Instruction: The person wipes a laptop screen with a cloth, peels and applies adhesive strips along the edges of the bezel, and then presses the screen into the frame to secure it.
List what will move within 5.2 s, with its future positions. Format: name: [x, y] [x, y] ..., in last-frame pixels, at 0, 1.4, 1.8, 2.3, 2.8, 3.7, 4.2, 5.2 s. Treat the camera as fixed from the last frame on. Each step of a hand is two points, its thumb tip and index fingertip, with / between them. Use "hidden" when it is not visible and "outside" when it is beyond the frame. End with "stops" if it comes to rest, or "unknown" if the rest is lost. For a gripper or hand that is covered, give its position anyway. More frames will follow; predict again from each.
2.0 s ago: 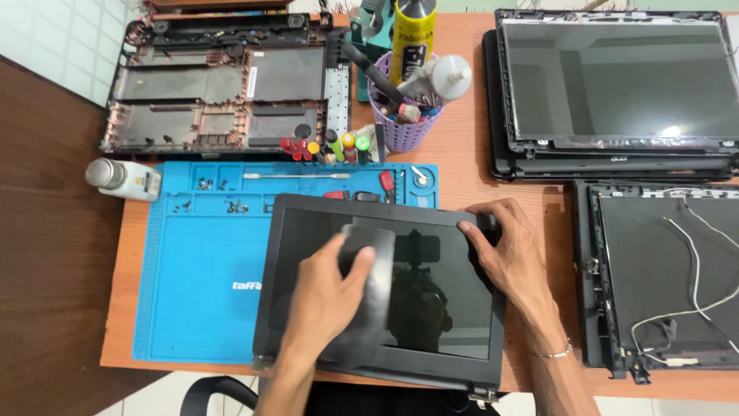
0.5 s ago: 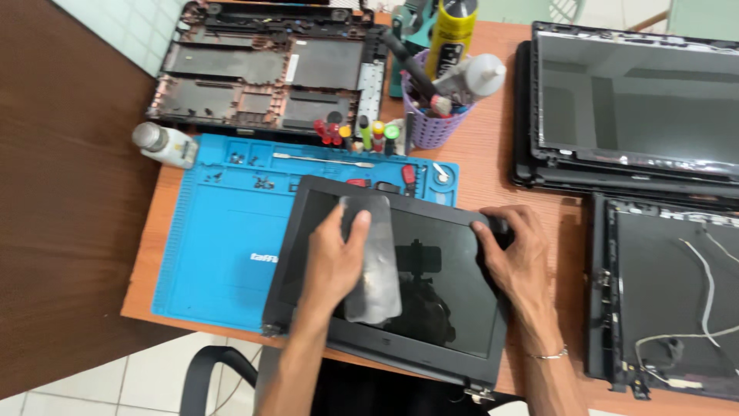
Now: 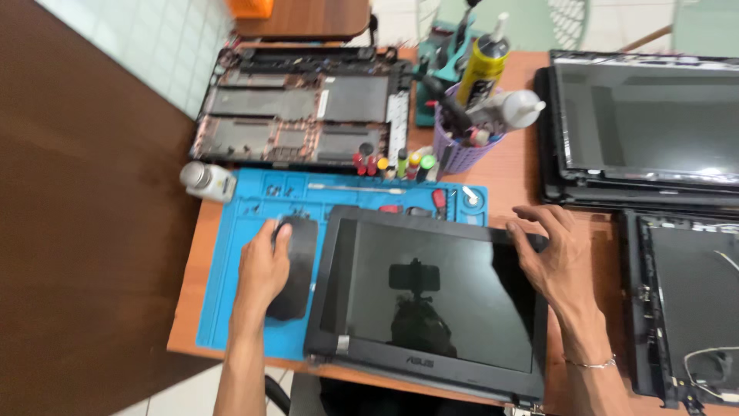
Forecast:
metal pry blade with dark label: hidden hidden hidden hidden hidden [528, 181] [427, 234] [365, 253]
left hand: [288, 225]/[282, 223] [468, 166]/[487, 135] [465, 164]/[486, 131] [467, 162]/[485, 131] [472, 155]/[471, 125] [461, 172]/[453, 172] [419, 233]/[420, 242] [312, 240]/[314, 242]
right hand: [510, 225]/[517, 208] [492, 151]/[491, 140] [491, 140]/[492, 137] [486, 139]/[491, 132] [491, 145]/[494, 133] [564, 207]/[577, 198] [449, 286]/[451, 274] [365, 243]/[369, 244]

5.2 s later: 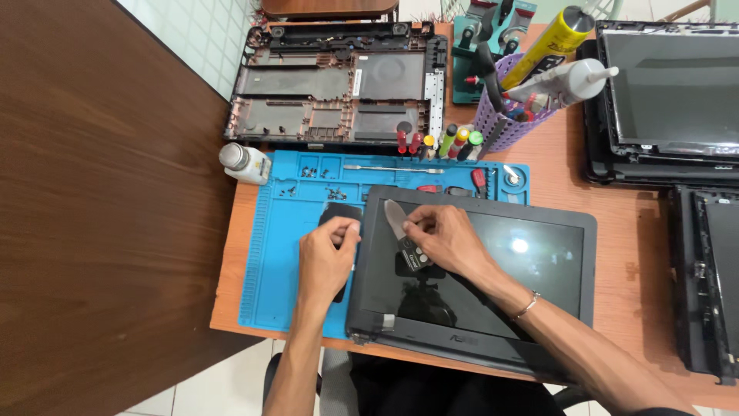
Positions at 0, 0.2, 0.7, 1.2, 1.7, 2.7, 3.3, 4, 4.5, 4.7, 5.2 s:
metal pry blade with dark label: [406, 236] [400, 235] [390, 234] [394, 238] [396, 245] [398, 235] [403, 241] [392, 259] [396, 253] stops
right hand: [407, 226]/[410, 227] [401, 225]/[402, 229] [386, 218]/[393, 231] [393, 221]/[397, 234] [388, 221]/[403, 234] [388, 212]/[393, 210] [383, 217]/[394, 222] [372, 220]/[379, 225] [378, 219]/[388, 230] [377, 219]/[387, 223] [378, 222]/[388, 221]

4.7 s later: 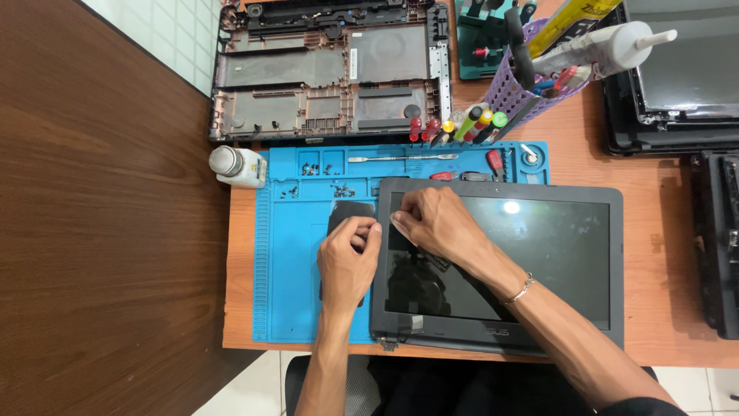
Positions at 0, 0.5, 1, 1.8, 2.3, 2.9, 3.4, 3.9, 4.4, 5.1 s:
metal pry blade with dark label: [420, 245] [419, 243] [414, 247] [410, 269] [404, 277] [411, 278] [408, 271] [401, 293] [405, 287] [403, 293]
right hand: [395, 214]/[406, 217] [396, 217]/[407, 215] [399, 224]/[398, 214] [397, 246]/[394, 233] [395, 252]/[396, 236] [395, 257]/[393, 240] [393, 251]/[394, 241] [387, 265]/[391, 252] [387, 268]/[397, 255] [396, 273]/[394, 256]

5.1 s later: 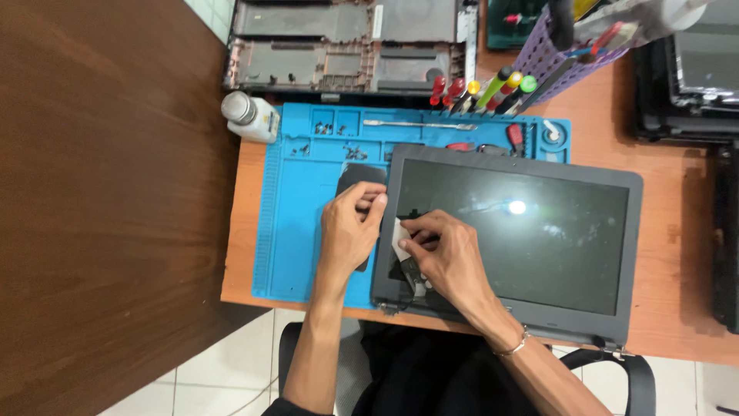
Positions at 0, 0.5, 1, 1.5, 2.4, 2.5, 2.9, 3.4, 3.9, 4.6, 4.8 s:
metal pry blade with dark label: [409, 260] [408, 261] [414, 254] [418, 245] [410, 274] [409, 274] [412, 279] [413, 285] [432, 263] [318, 224] [325, 224]
left hand: [382, 195]/[382, 188] [382, 195]/[380, 189] [383, 196]/[382, 191] [386, 201]/[381, 191] [385, 200]/[379, 193] [385, 201]/[379, 194] [386, 202]/[381, 193] [386, 201]/[380, 192] [384, 199]/[380, 193] [291, 217]/[283, 212] [356, 252]/[342, 229]
right hand: [404, 240]/[403, 223] [402, 243]/[399, 225] [404, 240]/[398, 225] [405, 229]/[400, 214] [401, 259]/[390, 242] [402, 260]/[391, 243] [403, 266]/[393, 251] [401, 271]/[391, 257] [423, 255]/[422, 239] [450, 324]/[444, 277] [447, 328]/[450, 287]

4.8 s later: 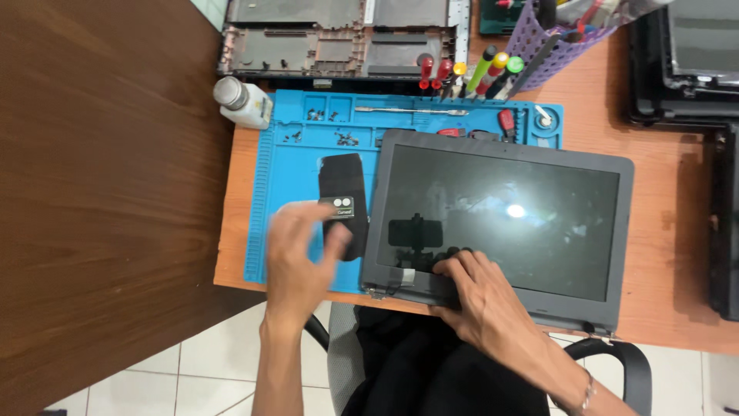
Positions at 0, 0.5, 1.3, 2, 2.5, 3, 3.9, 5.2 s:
left hand: [348, 236]/[334, 213] [398, 305]/[397, 264] [394, 301]/[399, 270] [383, 291]/[399, 271] [381, 296]/[400, 273] [384, 296]/[398, 274] [389, 299]/[398, 270] [313, 212]/[305, 184]
right hand: [437, 313]/[440, 273] [437, 312]/[445, 276] [418, 314]/[424, 275] [416, 320]/[422, 273] [415, 318]/[422, 278] [410, 313]/[421, 278] stops

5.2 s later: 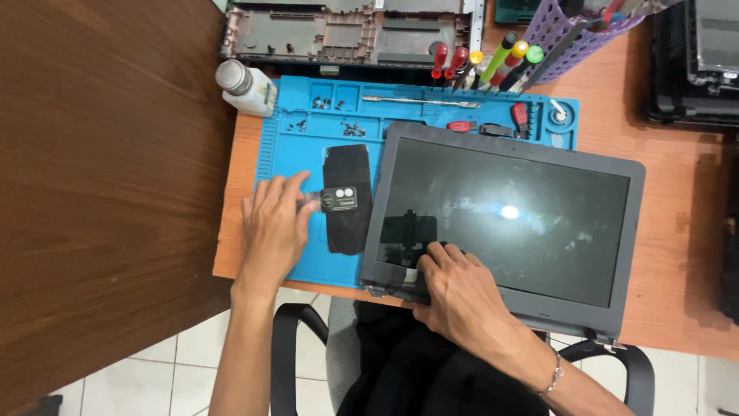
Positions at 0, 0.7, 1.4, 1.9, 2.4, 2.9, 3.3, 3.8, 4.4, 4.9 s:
metal pry blade with dark label: [321, 200] [368, 207] [403, 232] [412, 238] [405, 237] [409, 236] [405, 233] [395, 231] [396, 231] [400, 241]
left hand: [315, 205]/[307, 175] [357, 225]/[358, 220] [393, 242]/[380, 235] [401, 246]/[385, 239] [395, 246]/[378, 250] [412, 247]/[412, 212] [409, 250]/[416, 209] [404, 238]/[404, 221] [403, 236]/[408, 231] [402, 247]/[408, 246]

